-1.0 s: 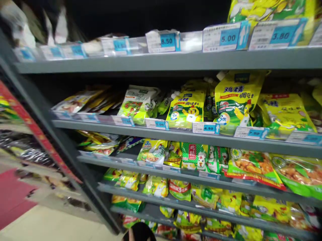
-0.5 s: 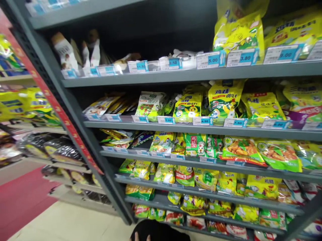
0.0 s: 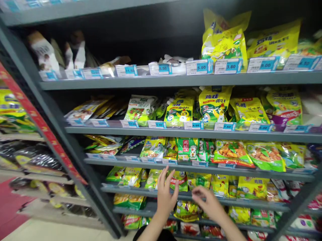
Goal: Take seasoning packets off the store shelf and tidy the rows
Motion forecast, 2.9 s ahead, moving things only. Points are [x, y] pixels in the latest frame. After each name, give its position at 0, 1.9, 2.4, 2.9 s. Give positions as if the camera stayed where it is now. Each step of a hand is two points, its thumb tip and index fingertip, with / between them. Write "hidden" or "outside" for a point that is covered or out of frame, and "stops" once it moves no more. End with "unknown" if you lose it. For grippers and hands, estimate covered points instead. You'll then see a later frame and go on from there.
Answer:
green chicken bouillon packet with red label: [188, 149] [186, 147] [182, 172] [216, 224]
left hand: [175, 181]/[176, 171] [192, 152]/[185, 142] [187, 178]/[178, 159] [215, 236]/[188, 201]

